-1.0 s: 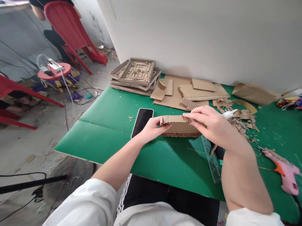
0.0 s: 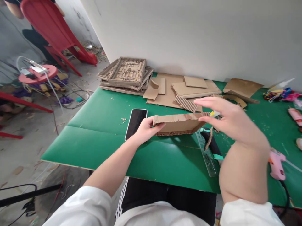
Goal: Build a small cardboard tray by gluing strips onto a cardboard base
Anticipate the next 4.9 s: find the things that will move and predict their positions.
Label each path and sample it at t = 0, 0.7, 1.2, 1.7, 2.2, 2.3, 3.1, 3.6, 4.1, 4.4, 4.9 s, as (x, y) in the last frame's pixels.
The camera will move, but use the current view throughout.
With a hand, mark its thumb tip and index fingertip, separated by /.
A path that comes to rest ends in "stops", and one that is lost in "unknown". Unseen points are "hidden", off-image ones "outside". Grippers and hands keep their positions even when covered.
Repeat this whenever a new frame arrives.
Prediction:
small cardboard tray: (178, 126) (178, 126) (178, 126) (178, 126) (178, 127) (178, 127) (184, 140) (182, 135) (176, 127) (171, 126) (170, 137)
cardboard strip: (178, 117) (177, 117) (177, 117) (177, 117) (177, 118) (177, 119) (191, 149) (193, 139) (189, 124) (182, 119) (167, 122)
left hand: (165, 124)/(165, 123) (167, 124)/(165, 120) (163, 124)/(155, 105) (161, 121)/(162, 116) (161, 123)/(162, 117) (162, 125)/(162, 118) (175, 163)/(174, 152) (182, 158)/(184, 150) (186, 157)/(188, 150) (188, 160)/(191, 153) (155, 125)/(152, 106)
right hand: (200, 118)/(193, 103) (203, 116)/(193, 112) (201, 117)/(193, 113) (198, 117)/(190, 111) (194, 118)/(191, 116) (194, 119)/(191, 116) (202, 147)/(203, 146) (195, 128)/(200, 129) (182, 125)/(187, 117) (180, 127)/(178, 116) (181, 133)/(169, 124)

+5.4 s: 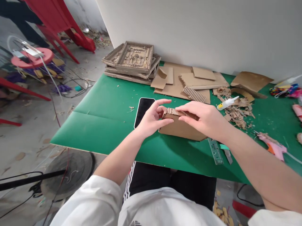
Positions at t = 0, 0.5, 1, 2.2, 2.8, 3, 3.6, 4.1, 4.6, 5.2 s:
small cardboard tray: (182, 127) (181, 128) (182, 128) (189, 127) stops
cardboard strip: (179, 114) (177, 113) (178, 114) (189, 117) (192, 119) (192, 118) (196, 119) (194, 119) (194, 119) (191, 119)
left hand: (174, 121)/(170, 102) (174, 121)/(171, 104) (174, 123)/(172, 109) (172, 118)/(173, 117) stops
right hand: (181, 117)/(175, 112) (179, 116)/(174, 113) (181, 119)/(176, 113) (211, 125)/(204, 120) (213, 129)/(210, 121) (213, 129)/(210, 121) (215, 130)/(220, 116) (217, 129)/(217, 121) (217, 130)/(218, 122) (210, 129)/(208, 123)

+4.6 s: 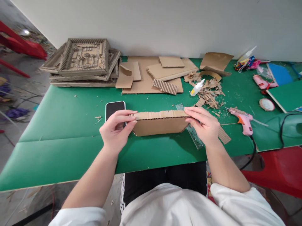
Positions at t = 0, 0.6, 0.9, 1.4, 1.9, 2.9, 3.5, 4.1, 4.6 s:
small cardboard tray: (160, 125) (158, 125) (157, 126) (157, 128) (155, 128) (155, 121) (155, 122) (158, 120) (158, 119)
cardboard strip: (160, 115) (156, 116) (156, 117) (156, 120) (153, 120) (171, 125) (172, 123) (173, 116) (173, 116)
left hand: (135, 120)/(135, 120) (135, 121)/(135, 120) (136, 122)/(134, 121) (139, 125)/(136, 122) (145, 131)/(135, 106) (169, 152)/(168, 127) (165, 135)/(163, 125) (164, 130)/(167, 119) (164, 129)/(166, 118)
right hand: (186, 119)/(184, 111) (179, 120)/(172, 116) (180, 121)/(173, 117) (180, 124)/(174, 122) (180, 122)/(174, 120) (180, 120)/(177, 113) (170, 116)/(173, 100) (170, 109)/(169, 95) (168, 101)/(166, 93)

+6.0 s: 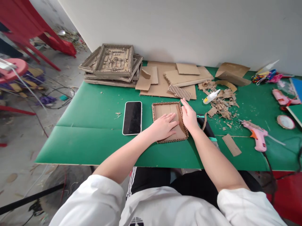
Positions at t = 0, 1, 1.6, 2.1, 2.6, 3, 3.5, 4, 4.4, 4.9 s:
left hand: (177, 132)/(178, 122) (177, 132)/(178, 121) (177, 134)/(175, 111) (177, 134)/(174, 111) unknown
right hand: (182, 107)/(179, 99) (183, 118)/(181, 113) (182, 103)/(179, 101) (180, 104)/(180, 108) (180, 104)/(181, 108) (180, 104)/(180, 109) (187, 124)/(185, 119) (191, 134)/(185, 127) (187, 135)/(184, 132) (187, 135)/(184, 132)

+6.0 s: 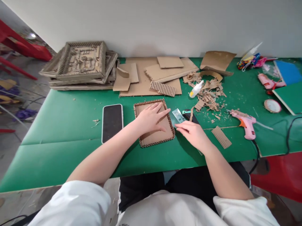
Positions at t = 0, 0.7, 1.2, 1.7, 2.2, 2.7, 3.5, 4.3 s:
small cardboard tray: (154, 122) (156, 122) (156, 122) (156, 122) (156, 122) (156, 123) (145, 110) (161, 113)
cardboard strip: (169, 118) (171, 120) (171, 120) (171, 120) (170, 119) (170, 120) (169, 105) hidden
left hand: (166, 131)/(169, 109) (166, 131)/(170, 109) (166, 131)/(169, 109) (166, 131)/(169, 109) (166, 131)/(170, 109) (153, 105)/(148, 102) (129, 101)/(139, 94) (148, 110)/(154, 107)
right hand: (177, 127)/(173, 124) (164, 100)/(162, 101) (163, 100)/(162, 102) (164, 100)/(161, 102) (162, 98)/(164, 104) (163, 104)/(164, 105) (212, 112)/(212, 100) (241, 126)/(247, 132)

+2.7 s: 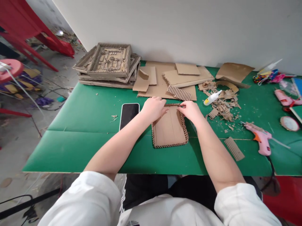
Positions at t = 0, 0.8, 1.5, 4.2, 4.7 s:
small cardboard tray: (169, 126) (178, 113) (190, 118) (197, 125) (197, 123)
cardboard strip: (184, 125) (202, 112) hidden hidden hidden
left hand: (169, 108)/(165, 104) (167, 103)/(173, 98) (180, 113)/(184, 112) (183, 121)/(190, 122) (184, 120)/(190, 121)
right hand: (178, 109)/(178, 110) (234, 123)/(234, 111) (256, 140)/(261, 147) unknown

